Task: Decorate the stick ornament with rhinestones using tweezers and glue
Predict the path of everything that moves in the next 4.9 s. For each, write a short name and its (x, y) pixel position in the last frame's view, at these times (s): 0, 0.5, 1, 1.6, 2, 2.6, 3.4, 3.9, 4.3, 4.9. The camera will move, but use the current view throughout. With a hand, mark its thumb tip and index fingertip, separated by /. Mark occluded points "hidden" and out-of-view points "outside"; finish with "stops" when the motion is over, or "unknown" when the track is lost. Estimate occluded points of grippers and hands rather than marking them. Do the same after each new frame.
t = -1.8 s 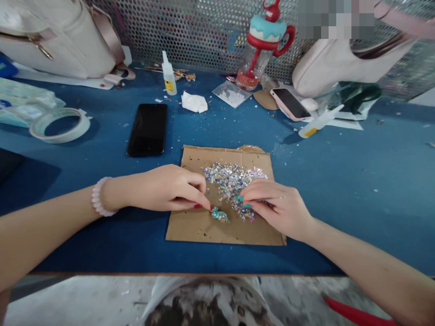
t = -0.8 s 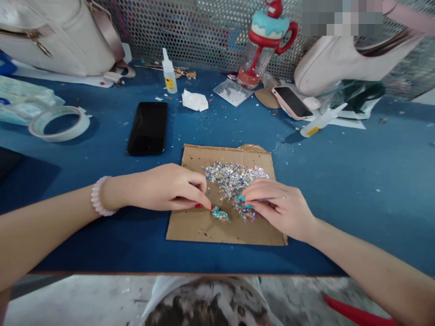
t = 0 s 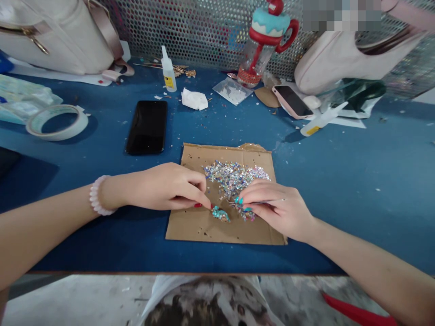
metal tweezers: (258, 202) (258, 202) (259, 202) (259, 202) (263, 204) (268, 225) (268, 225) (267, 227) (267, 229) (269, 230)
right hand: (246, 202)/(243, 208) (247, 203)/(243, 208) (246, 202)/(242, 208) (246, 203)/(242, 209) (249, 206)/(245, 214) (253, 227)/(247, 232) stops

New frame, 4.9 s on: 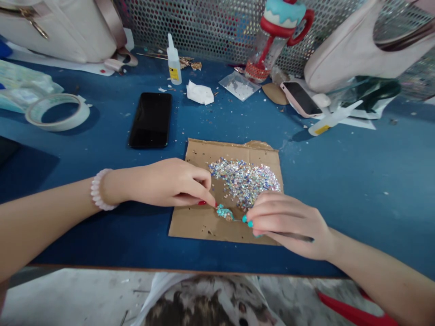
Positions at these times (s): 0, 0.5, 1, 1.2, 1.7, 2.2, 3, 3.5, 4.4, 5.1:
metal tweezers: (277, 232) (276, 233) (270, 199) (271, 195) (275, 186) (270, 194) (269, 197) (269, 195) (271, 194) (273, 194)
right hand: (258, 229)/(253, 235) (259, 230)/(253, 236) (259, 201)/(256, 204) (259, 195)/(255, 198) (266, 185)/(260, 188) (261, 197)/(258, 202) (261, 200)/(258, 204) (259, 198)/(255, 202) (262, 196)/(257, 202) (263, 195)/(258, 201)

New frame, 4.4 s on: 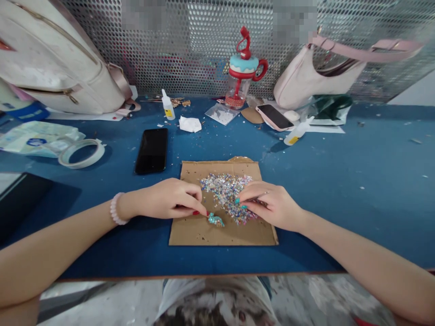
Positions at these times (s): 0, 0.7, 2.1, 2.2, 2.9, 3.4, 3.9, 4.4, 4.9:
right hand: (243, 201)/(240, 207) (243, 201)/(241, 206) (250, 200)/(248, 204) (250, 201)/(249, 205) (249, 203)/(247, 207) (248, 202)/(246, 205) (244, 205)/(242, 209) (245, 205)/(243, 209) (252, 203)/(249, 210)

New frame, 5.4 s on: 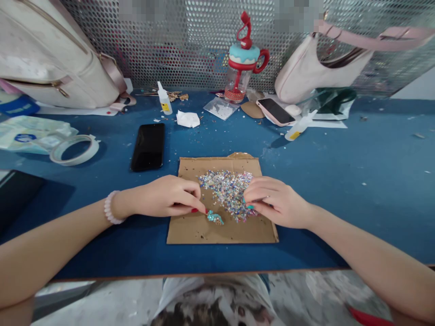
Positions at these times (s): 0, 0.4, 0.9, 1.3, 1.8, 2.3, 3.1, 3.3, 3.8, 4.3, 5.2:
metal tweezers: (256, 201) (253, 213) (254, 201) (250, 204) (249, 205) (248, 203) (247, 205) (248, 202) (247, 202) (246, 203) (249, 219)
right hand: (250, 201)/(248, 207) (245, 214)/(242, 219) (246, 203)/(244, 208) (243, 207)/(241, 213) (242, 208)/(239, 213) (241, 205)/(239, 211) (239, 207)/(238, 213) (240, 207)/(238, 211) (240, 207)/(239, 212) (239, 207)/(238, 211) (239, 222)/(235, 225)

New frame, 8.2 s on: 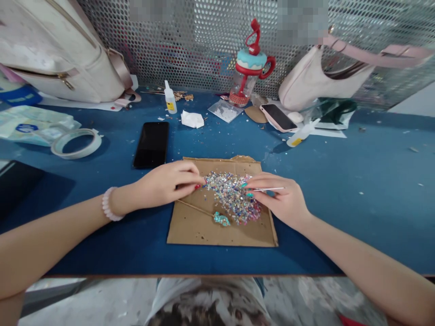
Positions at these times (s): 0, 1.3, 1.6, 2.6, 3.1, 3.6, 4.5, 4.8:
stick ornament with turquoise jeweled head: (220, 219) (220, 219) (220, 219) (233, 229) (227, 221) (225, 211) stops
metal tweezers: (262, 189) (263, 178) (260, 178) (266, 185) (266, 208) (260, 218) (228, 239) (229, 240)
cardboard sheet with rhinestones: (222, 201) (232, 210) stops
left hand: (196, 187)/(205, 185) (200, 194)/(210, 187) (201, 195)/(209, 189) (201, 212)/(211, 214) (197, 206)/(202, 210) (193, 202)/(202, 204) (196, 204)/(205, 206) (197, 204)/(206, 206)
right hand: (250, 190)/(243, 190) (255, 181)/(251, 184) (253, 182)/(249, 183) (255, 189)/(252, 194) (253, 212)/(251, 217) (245, 228)/(245, 226) (214, 244)/(221, 245) (215, 244)/(220, 247)

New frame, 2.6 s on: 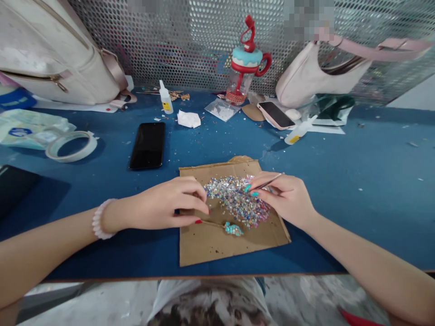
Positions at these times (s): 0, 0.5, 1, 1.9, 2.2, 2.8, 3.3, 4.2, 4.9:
stick ornament with turquoise jeweled head: (231, 229) (225, 221) (223, 211) (222, 211) (222, 211) (220, 213) (217, 211) stops
metal tweezers: (264, 184) (263, 207) (257, 218) (226, 239) (226, 240) (241, 233) (252, 209) (248, 211) (248, 212)
single small rhinestone: hidden (201, 239) (201, 239) (201, 239) (202, 240) (210, 233) hidden hidden hidden
left hand: (199, 213)/(208, 214) (195, 207)/(200, 211) (190, 203)/(199, 204) (194, 204)/(203, 206) (194, 204)/(203, 207) (189, 202)/(201, 206) (187, 198)/(198, 204) stops
right hand: (252, 189)/(249, 193) (250, 211)/(248, 217) (242, 228)/(242, 226) (212, 245)/(218, 246) (212, 245)/(217, 248) (228, 234)/(232, 238) (241, 210)/(239, 212) (237, 212)/(237, 213) (237, 212)/(237, 215)

